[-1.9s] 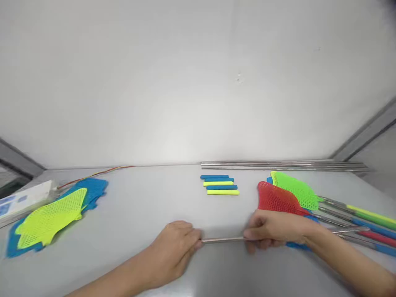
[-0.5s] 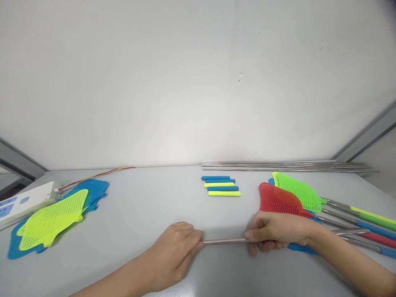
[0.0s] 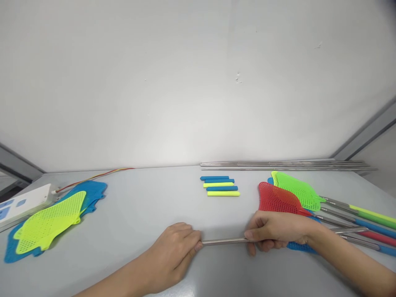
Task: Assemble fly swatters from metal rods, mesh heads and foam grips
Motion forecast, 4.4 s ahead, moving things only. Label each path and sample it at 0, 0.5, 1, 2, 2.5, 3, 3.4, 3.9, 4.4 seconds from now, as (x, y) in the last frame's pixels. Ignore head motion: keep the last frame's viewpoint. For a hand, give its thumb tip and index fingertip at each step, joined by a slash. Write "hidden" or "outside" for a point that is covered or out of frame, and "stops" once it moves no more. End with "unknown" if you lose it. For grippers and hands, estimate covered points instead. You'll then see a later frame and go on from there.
silver metal rod: (235, 240) (235, 240) (235, 240) (234, 242) (232, 242) (232, 242) (233, 241) (233, 245) (231, 251)
left hand: (199, 244)/(193, 258) (199, 245)/(193, 259) (199, 245)/(194, 259) (199, 244)/(195, 256) (200, 244)/(194, 258) (199, 245)/(194, 259) (199, 245)/(195, 257) (199, 250)/(195, 262) (200, 252)/(197, 264)
right hand: (247, 236)/(252, 256) (247, 235)/(253, 256) (247, 235)/(253, 256) (240, 236)/(249, 258) (243, 236)/(251, 259) (242, 236)/(251, 259) (243, 237)/(250, 259) (242, 241)/(252, 263) (239, 246)/(248, 268)

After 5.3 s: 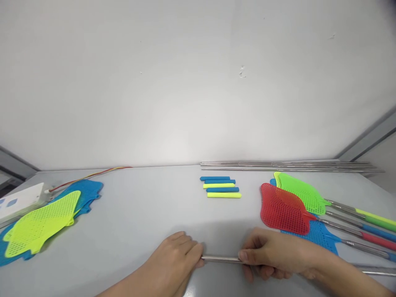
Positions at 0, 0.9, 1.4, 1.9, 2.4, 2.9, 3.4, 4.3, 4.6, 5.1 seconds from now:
silver metal rod: (231, 260) (229, 264) (229, 264) (229, 263) (229, 263) (228, 262) (226, 268) (227, 265) stops
left hand: (199, 258)/(196, 272) (201, 262)/(197, 277) (202, 263)/(196, 277) (202, 262)/(198, 275) (202, 262)/(197, 276) (203, 259)/(197, 273) (205, 263)/(198, 280) stops
right hand: (239, 256)/(249, 283) (238, 258)/(246, 288) (238, 258)/(247, 288) (238, 258)/(246, 288) (237, 257)/(245, 287) (237, 257)/(248, 287) (233, 261)/(242, 293) stops

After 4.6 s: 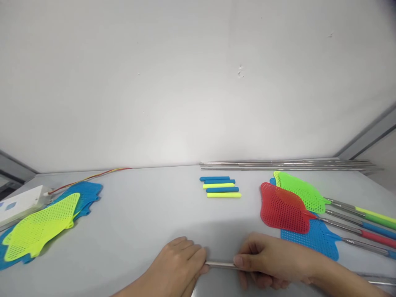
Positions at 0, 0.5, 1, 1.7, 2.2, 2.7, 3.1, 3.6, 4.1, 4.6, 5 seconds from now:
silver metal rod: (227, 265) (226, 265) (229, 265) (228, 263) (230, 271) (227, 275) stops
left hand: (204, 263)/(199, 277) (204, 264)/(199, 278) (205, 263)/(199, 278) (207, 263)/(199, 276) (210, 268)/(200, 281) (211, 270)/(200, 283) (211, 270)/(202, 283) (211, 271)/(200, 285) (211, 269)/(201, 280) stops
right hand: (235, 259)/(244, 292) (235, 259)/(243, 290) (239, 264)/(245, 290) (238, 263)/(245, 290) (243, 274)/(247, 293) (238, 277)/(244, 294) (235, 273)/outside (236, 273)/outside (239, 275)/outside (240, 275)/outside (237, 278)/(248, 296)

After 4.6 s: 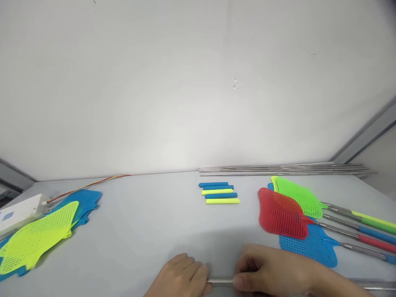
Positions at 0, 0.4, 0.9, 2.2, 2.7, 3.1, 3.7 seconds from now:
left hand: (212, 278)/(200, 289) (212, 278)/(203, 288) (216, 286)/(204, 295) unknown
right hand: (240, 284)/outside (237, 287)/outside (234, 294)/outside outside outside (241, 294)/outside (242, 293)/outside

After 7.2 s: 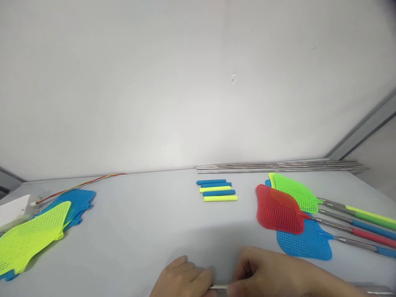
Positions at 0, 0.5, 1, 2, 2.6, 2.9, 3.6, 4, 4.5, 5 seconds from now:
silver metal rod: (222, 287) (221, 290) (218, 282) (219, 272) (220, 271) (220, 271) (220, 271) (221, 270) (223, 272) (224, 272)
right hand: (236, 296)/outside outside (225, 295)/(255, 296) (230, 276)/outside (228, 274)/outside (228, 273)/outside (228, 272)/outside (229, 274)/outside (232, 277)/outside (233, 278)/outside

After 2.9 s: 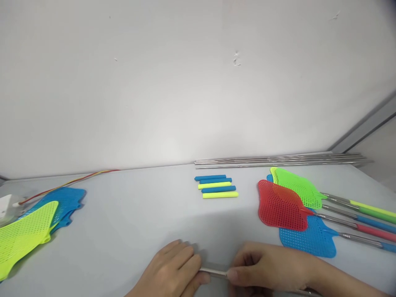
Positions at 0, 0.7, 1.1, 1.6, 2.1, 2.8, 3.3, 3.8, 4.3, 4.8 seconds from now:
silver metal rod: (220, 273) (220, 272) (221, 271) (223, 273) (224, 273) (223, 274) (223, 274) (224, 286) outside outside
left hand: (204, 270)/(193, 282) (204, 270)/(194, 282) (201, 266)/(195, 282) (196, 267)/(196, 283) (196, 266)/(195, 285) (199, 267)/(197, 284) (200, 267)/(197, 284) (203, 278)/outside (209, 287)/outside (213, 291)/outside
right hand: (229, 275)/outside (229, 275)/outside (230, 276)/outside (233, 280)/outside (234, 281)/outside (233, 278)/outside (233, 279)/outside (236, 291)/outside outside outside

